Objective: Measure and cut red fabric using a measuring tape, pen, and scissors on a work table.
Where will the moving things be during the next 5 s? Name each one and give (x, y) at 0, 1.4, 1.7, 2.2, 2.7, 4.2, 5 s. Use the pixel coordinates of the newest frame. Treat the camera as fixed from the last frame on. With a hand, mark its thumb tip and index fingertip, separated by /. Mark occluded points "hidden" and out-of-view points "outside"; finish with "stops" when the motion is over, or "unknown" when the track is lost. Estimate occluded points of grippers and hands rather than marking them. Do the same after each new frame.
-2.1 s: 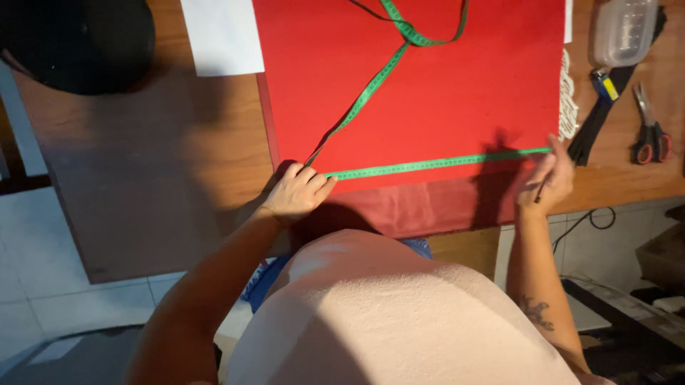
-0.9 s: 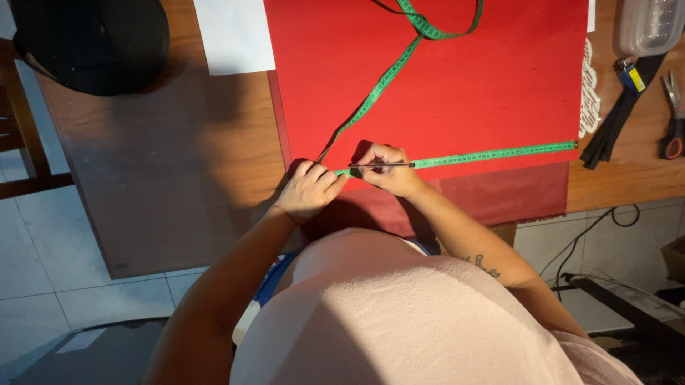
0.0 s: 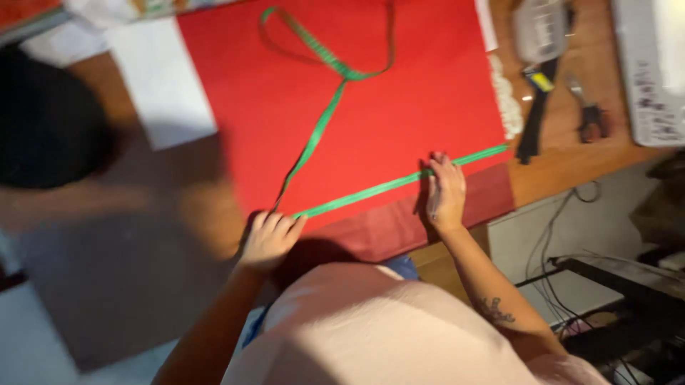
green measuring tape: (318, 133) (330, 116) (324, 122) (328, 115) (328, 117) (328, 103) (328, 101)
pen: (437, 187) (468, 111) (467, 118) (465, 117) (466, 118) (315, 127) (315, 125)
left hand: (298, 227)/(304, 220) (266, 165)/(280, 154) (273, 169)/(280, 157) (274, 162)/(277, 154) (273, 157)/(274, 157) stops
right hand: (431, 174)/(431, 160) (458, 106)/(467, 85) (454, 107)/(464, 85) (454, 107)/(463, 86) (454, 107)/(464, 88) (292, 139)/(290, 135) (293, 138)/(291, 134)

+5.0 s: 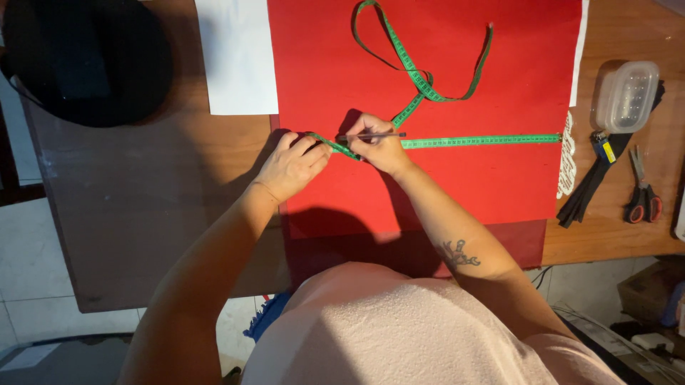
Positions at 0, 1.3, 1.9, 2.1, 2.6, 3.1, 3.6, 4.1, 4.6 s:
pen: (376, 135) (481, 179) (481, 181) (495, 180) (533, 155) (542, 143) (531, 146) (531, 142) (530, 140)
left hand: (327, 159)/(325, 158) (326, 160)/(331, 154) (327, 161)/(332, 156) (324, 162)/(334, 154) (310, 166)/(332, 144) (327, 144)/(342, 130) (322, 148)/(339, 132) (320, 147)/(332, 126) (321, 145)/(330, 121)
right hand: (349, 140)/(348, 136) (468, 169)/(479, 152) (468, 171)/(477, 156) (484, 169)/(494, 155) (527, 146)/(544, 131) (539, 130)/(548, 117) (523, 131)/(541, 116) stops

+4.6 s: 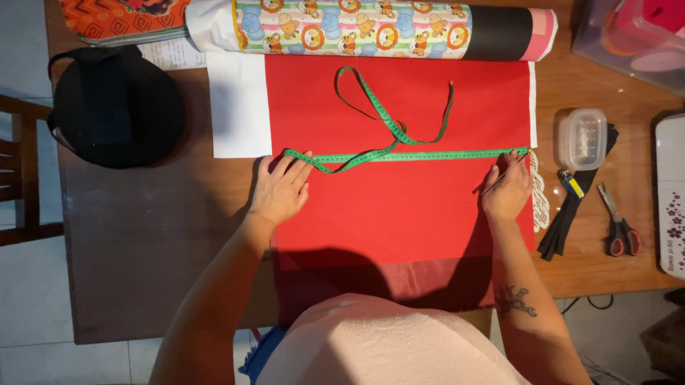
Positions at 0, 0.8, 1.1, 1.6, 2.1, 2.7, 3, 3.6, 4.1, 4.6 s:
green measuring tape: (378, 153) (385, 152) (382, 154) (382, 150) (381, 150) (381, 151) (382, 150) (379, 153) (349, 161) (200, 189)
pen: (500, 176) (349, 154) (355, 151) (354, 150) (352, 150) (353, 155) (357, 157) (408, 158) (447, 212) (573, 211)
left hand: (306, 181)/(314, 160) (309, 183)/(314, 162) (307, 182)/(313, 163) (306, 180)/(312, 161) (306, 180)/(312, 161) (306, 181)/(312, 161) (305, 180)/(312, 162) (324, 179)/(323, 167) (340, 192)/(343, 193) (231, 205)/(218, 201)
right hand: (494, 166)/(506, 155) (329, 158)/(329, 150) (333, 154)/(333, 151) (333, 154)/(333, 152) (333, 156)/(333, 152) (333, 157)/(333, 153) (336, 157)/(337, 154) (391, 158)/(394, 137) (429, 203)/(423, 193) (563, 198)/(572, 202)

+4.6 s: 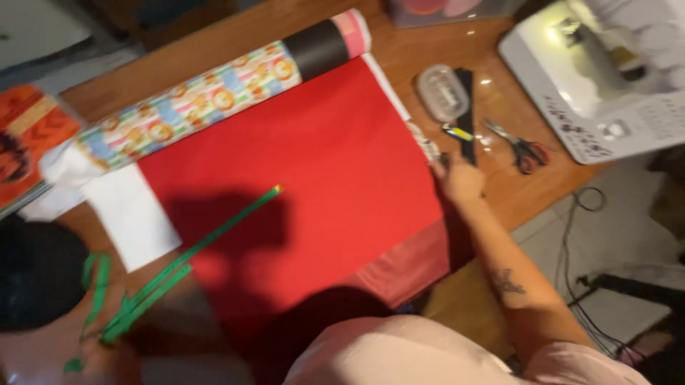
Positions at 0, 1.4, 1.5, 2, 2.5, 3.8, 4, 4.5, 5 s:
green measuring tape: (134, 305) (113, 296) stops
pen: (447, 164) (436, 194) stops
scissors with black and red handles: (518, 147) (504, 223) (448, 267) (306, 350) (290, 348) (287, 346) stops
left hand: (168, 304)/(156, 307) (233, 344)/(241, 343) (254, 342)/(264, 332) (248, 327)/(249, 325) (267, 310)/(271, 310) stops
right hand: (445, 154)/(456, 152) (500, 240)/(503, 231) (442, 293)/(447, 290) (304, 373)/(315, 381) (280, 372)/(297, 381) (289, 368)/(292, 380) stops

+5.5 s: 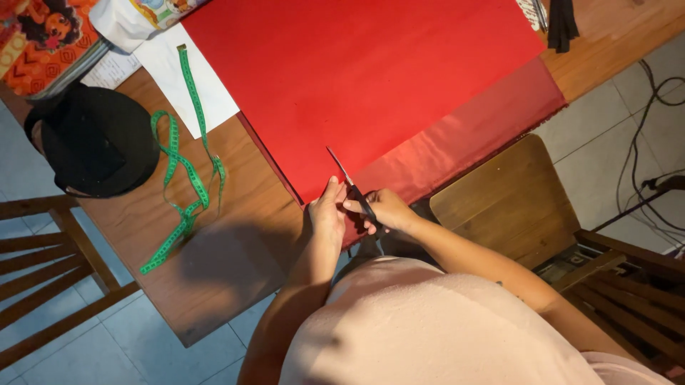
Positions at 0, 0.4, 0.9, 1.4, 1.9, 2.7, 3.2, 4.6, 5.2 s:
scissors with black and red handles: (353, 189) (348, 180) (344, 173) (338, 163) (333, 156) (329, 151) (325, 146) (305, 119) (302, 115)
bright red fabric: (364, 61) (364, 61) (364, 61) (364, 61) (364, 61) (366, 49) stops
left hand: (337, 178)/(333, 182) (340, 179)/(336, 181) (340, 181)/(338, 184) (337, 178)/(342, 185) (344, 188)/(347, 187) (334, 182)/(336, 186) (339, 183)/(337, 187) (340, 184)/(341, 185) (340, 184)/(342, 183)
right hand: (354, 209)/(360, 219) (347, 200)/(355, 210) (337, 190)/(350, 202) (328, 180)/(344, 193) (326, 172)/(341, 184) (318, 168)/(338, 182) (320, 164)/(334, 176) (297, 137)/(311, 148) (288, 132)/(310, 144)

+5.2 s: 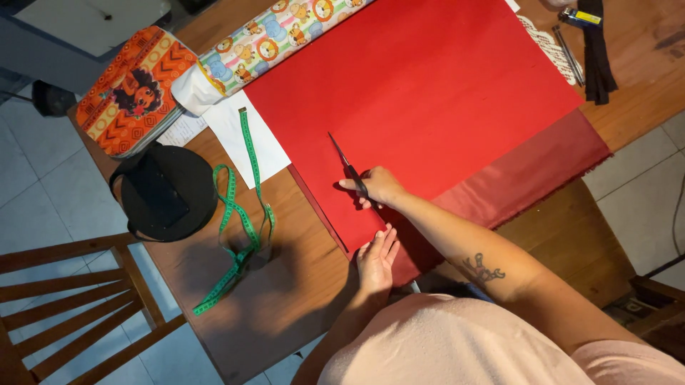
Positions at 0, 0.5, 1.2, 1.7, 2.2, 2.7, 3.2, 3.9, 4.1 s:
scissors with black and red handles: (351, 170) (344, 160) (344, 160) (463, 230) (597, 162) (632, 8) outside outside outside
left hand: (383, 231)/(383, 229) (383, 231)/(385, 229) (383, 231)/(383, 229) (382, 227)/(381, 231) (397, 231)/(383, 222) (444, 182)/(454, 190) (503, 148)/(509, 152) (528, 132)/(540, 150) (526, 133)/(540, 148)
right hand: (338, 185)/(358, 196) (331, 174)/(351, 185) (332, 176)/(352, 188) (458, 250)/(478, 257) (590, 185)/(614, 190) (640, 27)/(653, 23) outside outside outside

